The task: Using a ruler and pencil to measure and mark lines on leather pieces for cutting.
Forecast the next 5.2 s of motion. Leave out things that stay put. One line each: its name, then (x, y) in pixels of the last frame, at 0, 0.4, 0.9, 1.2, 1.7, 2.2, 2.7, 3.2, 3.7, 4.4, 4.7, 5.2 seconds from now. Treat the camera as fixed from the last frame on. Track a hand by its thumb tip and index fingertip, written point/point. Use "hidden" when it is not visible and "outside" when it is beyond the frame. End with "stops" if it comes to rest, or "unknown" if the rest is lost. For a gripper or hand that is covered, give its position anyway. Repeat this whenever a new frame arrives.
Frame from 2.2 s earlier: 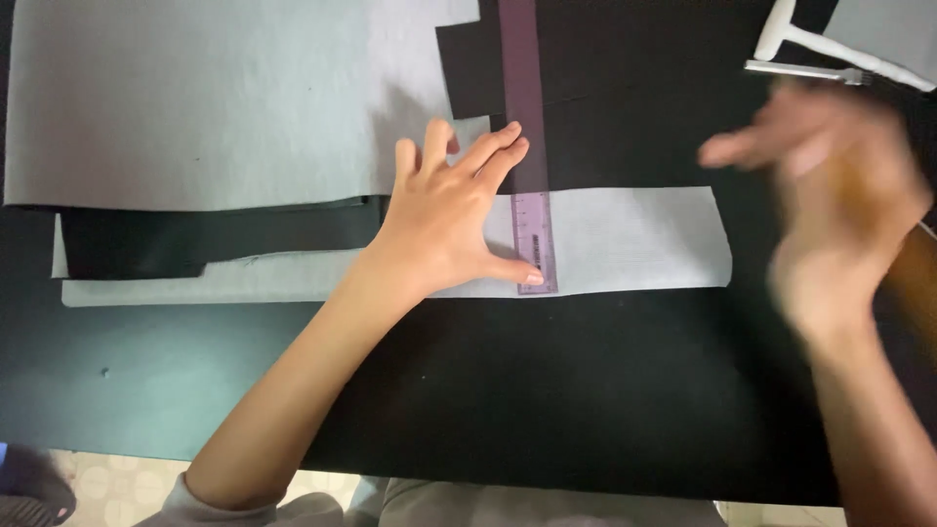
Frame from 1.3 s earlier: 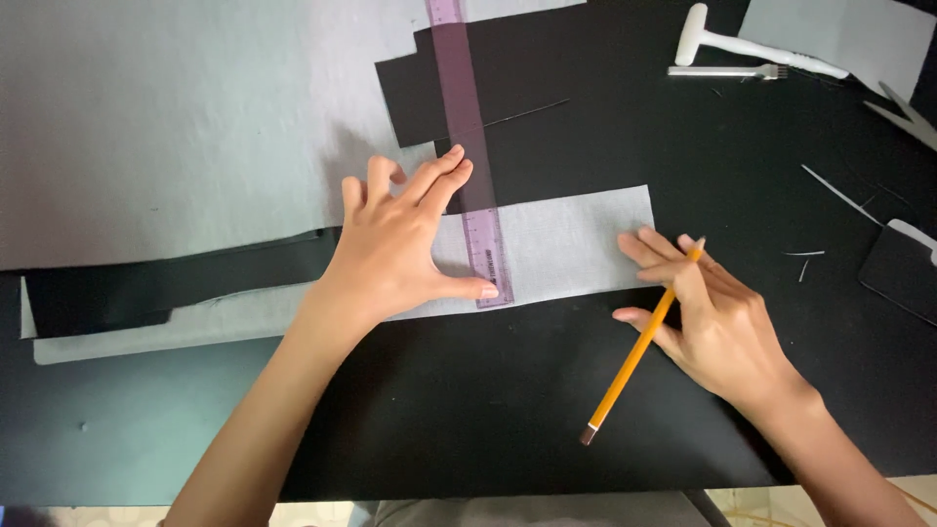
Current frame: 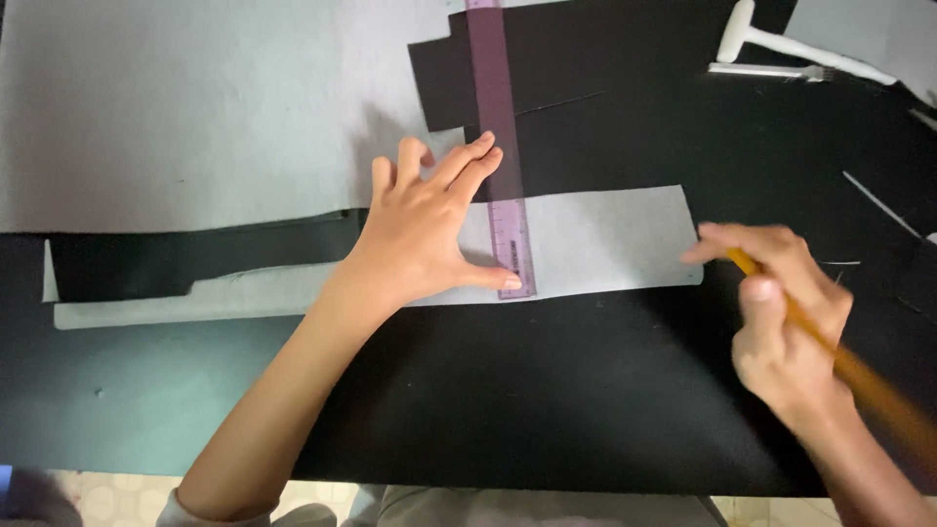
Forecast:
yellow pencil: (837, 354) (686, 196) (628, 239) (646, 241) (643, 230) (630, 241) (629, 244) (629, 242) (626, 242) (634, 267) (639, 205) (692, 178)
transparent purple ruler: (496, 120) (493, 126) (497, 130) (497, 131) (498, 129) (497, 131) (499, 132) (499, 132) (497, 128) (587, 151) (584, 133) (625, 134)
left hand: (516, 289)/(492, 152) (519, 284)/(490, 150) (519, 270)/(483, 166) (510, 271)/(481, 165) (511, 270)/(482, 165) (517, 270)/(481, 162) (516, 273)/(481, 163) (518, 268)/(482, 162) (514, 274)/(486, 157) (545, 200)/(567, 154) (481, 328)/(482, 274) (422, 325)/(445, 272)
right hand: (749, 277)/(701, 241) (554, 237)/(551, 254) (510, 281)/(515, 287) (518, 279)/(521, 293) (521, 271)/(526, 282) (514, 281)/(514, 288) (513, 281)/(511, 288) (513, 281)/(513, 290) (514, 279)/(516, 290) (574, 260)/(631, 216) (617, 180)/(620, 185) (652, 158)/(664, 153)

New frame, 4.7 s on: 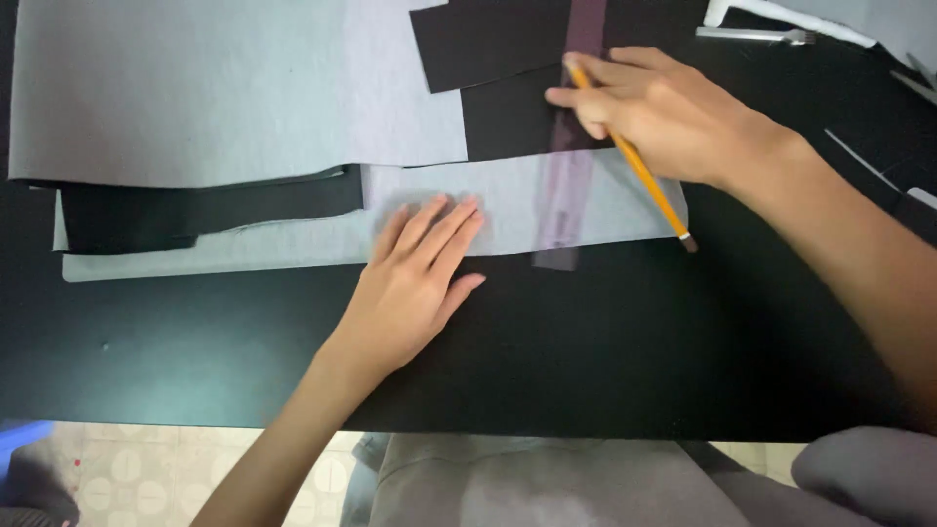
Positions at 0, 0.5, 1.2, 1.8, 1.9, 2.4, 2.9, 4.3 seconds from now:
yellow pencil: (632, 155) (681, 113) (711, 294) (774, 279) (780, 282) (769, 271) (765, 278) (751, 295)
transparent purple ruler: (580, 85) (617, 73) (665, 247) stops
left hand: (481, 270)/(483, 215) (425, 253)/(447, 205) (621, 393)/(575, 267) (621, 395)/(579, 269) (619, 396)/(584, 269) (616, 397)/(567, 273) (616, 394)/(558, 282) (606, 342)/(578, 250)
right hand: (612, 133)/(614, 134) (644, 98)/(654, 87) (654, 278)/(695, 268) (701, 263)/(770, 262) (705, 260)/(777, 263) (703, 258)/(768, 249) (703, 265)/(759, 249) (705, 269)/(737, 255)

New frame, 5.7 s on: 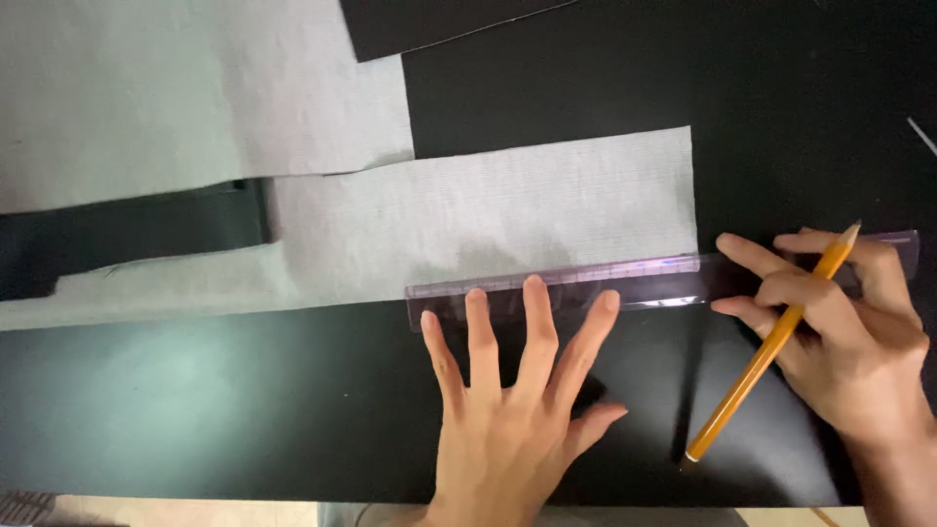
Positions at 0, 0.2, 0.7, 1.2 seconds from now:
left hand: (617, 406)/(604, 291) (633, 405)/(600, 282) (631, 395)/(596, 280) (641, 396)/(595, 278)
right hand: (720, 299)/(762, 283) (722, 301)/(766, 294) (716, 298)/(778, 303) (724, 310)/(773, 298)

